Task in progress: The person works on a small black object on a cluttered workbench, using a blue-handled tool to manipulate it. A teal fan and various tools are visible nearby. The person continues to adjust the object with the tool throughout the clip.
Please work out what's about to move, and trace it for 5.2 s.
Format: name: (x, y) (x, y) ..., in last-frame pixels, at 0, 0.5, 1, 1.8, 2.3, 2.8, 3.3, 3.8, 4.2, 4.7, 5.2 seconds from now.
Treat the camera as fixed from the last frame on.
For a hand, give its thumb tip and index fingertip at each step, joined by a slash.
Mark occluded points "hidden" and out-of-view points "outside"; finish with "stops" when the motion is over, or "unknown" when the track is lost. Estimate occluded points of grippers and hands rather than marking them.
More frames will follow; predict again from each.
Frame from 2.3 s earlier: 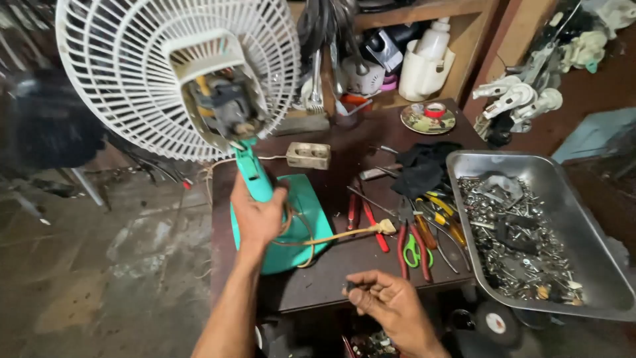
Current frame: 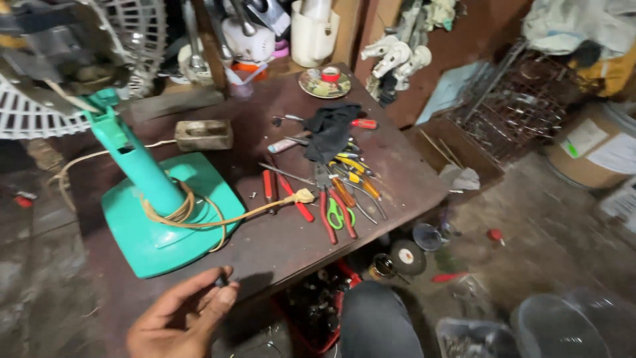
small black rubber piece: (222, 280) (226, 273) (236, 269) (239, 275) (229, 278) (246, 277) (247, 274) (247, 266) (241, 262) stops
blue utility knife: hidden hidden hidden hidden (353, 129) (340, 228) (289, 286) (280, 288) (275, 290) stops
left hand: (234, 287)/(218, 271) (237, 281)/(221, 265) (239, 271)/(236, 266) (243, 281)/(242, 267) (232, 277)/(228, 273) (251, 278)/(248, 273) (250, 275)/(246, 277) (243, 269)/(245, 270) (241, 263)/(243, 267) stops

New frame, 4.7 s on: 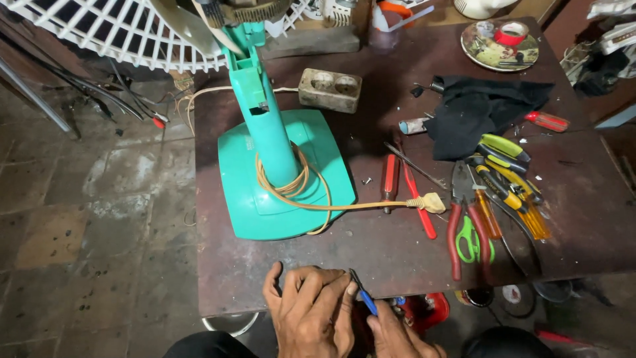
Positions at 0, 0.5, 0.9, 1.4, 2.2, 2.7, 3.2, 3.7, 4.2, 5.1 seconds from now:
small black rubber piece: (350, 277) (352, 279) (352, 276) (355, 282) (361, 291) (365, 294) (367, 295) (366, 293) (364, 293) (366, 288)
blue utility knife: (367, 299) (369, 301) (366, 297) (364, 297) (382, 307) (379, 317) (373, 314) (372, 311) (369, 309) (366, 301)
left hand: (353, 285)/(352, 282) (353, 283)/(354, 283) (353, 282)/(353, 283) (356, 287)/(354, 289) (360, 299)/(358, 288) (364, 300)/(363, 297) (367, 298)/(365, 302) (367, 295)/(364, 299) (365, 296)/(364, 299) (363, 293)/(365, 292)
right hand: (369, 324)/(373, 300) (374, 324)/(373, 305) (370, 320)/(376, 303) (364, 323)/(373, 303) (388, 327)/(381, 299) (388, 347)/(391, 314) (386, 340)/(385, 310) (380, 337)/(384, 307) (384, 334)/(379, 304) (382, 341)/(371, 294)

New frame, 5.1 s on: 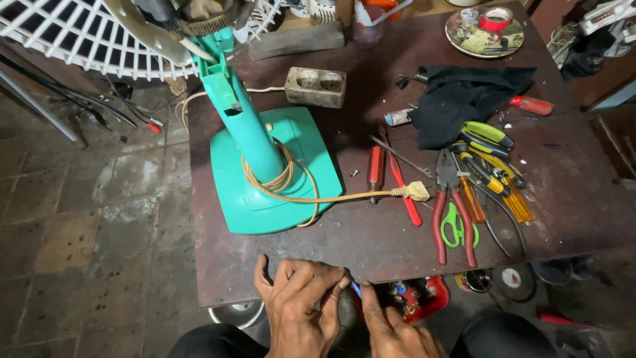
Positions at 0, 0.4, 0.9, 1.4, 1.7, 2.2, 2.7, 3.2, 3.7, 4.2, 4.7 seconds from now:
right hand: (372, 325)/(361, 281) (374, 321)/(369, 284) (368, 317)/(363, 288) (369, 314)/(360, 283) (370, 318)/(359, 283) (369, 319)/(362, 286) (371, 316)/(363, 286) (368, 315)/(363, 285) (374, 312)/(359, 283) (363, 319)/(359, 275) (362, 314)/(357, 276)

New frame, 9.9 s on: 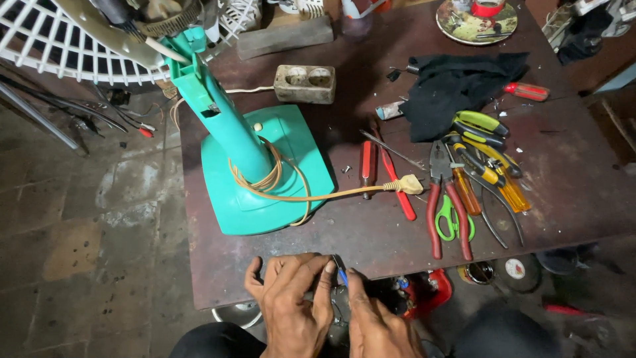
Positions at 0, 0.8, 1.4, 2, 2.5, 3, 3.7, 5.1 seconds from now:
small black rubber piece: (332, 260) (333, 262) (330, 261) (333, 263) (332, 264) (332, 261) (328, 257) (342, 280)
blue utility knife: (343, 275) (344, 280) (343, 279) (344, 281) (340, 281) (340, 279) (338, 278) (384, 278)
left hand: (331, 265)/(334, 269) (330, 265)/(335, 266) (330, 268)/(332, 263) (333, 270)/(335, 268) (330, 270)/(335, 267) (328, 266)/(332, 262) (325, 261)/(327, 262) (341, 290)/(315, 264)
right hand: (353, 315)/(348, 268) (355, 308)/(350, 272) (355, 309)/(350, 271) (359, 309)/(353, 272) (354, 317)/(344, 272) (350, 318)/(345, 269) (352, 306)/(344, 271) (385, 299)/(382, 270)

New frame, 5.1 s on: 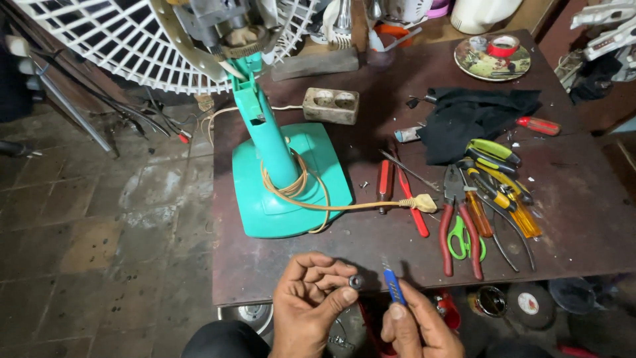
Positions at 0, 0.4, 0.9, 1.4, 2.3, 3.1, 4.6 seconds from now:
small black rubber piece: (356, 282) (353, 286) (368, 293) (365, 299) (348, 262) stops
blue utility knife: (395, 287) (383, 288) (394, 297) (391, 300) (367, 297) hidden (362, 290)
left hand: (354, 291)/(331, 266) (356, 295)/(330, 270) (364, 303)/(358, 289) (363, 299)/(358, 289) (346, 264)/(346, 268) (343, 261)/(344, 260) (344, 266)/(346, 262)
right hand: (395, 307)/(393, 279) (388, 310)/(382, 284) (368, 302)/(367, 289) (371, 307)/(370, 295) (373, 326)/(377, 301) unknown

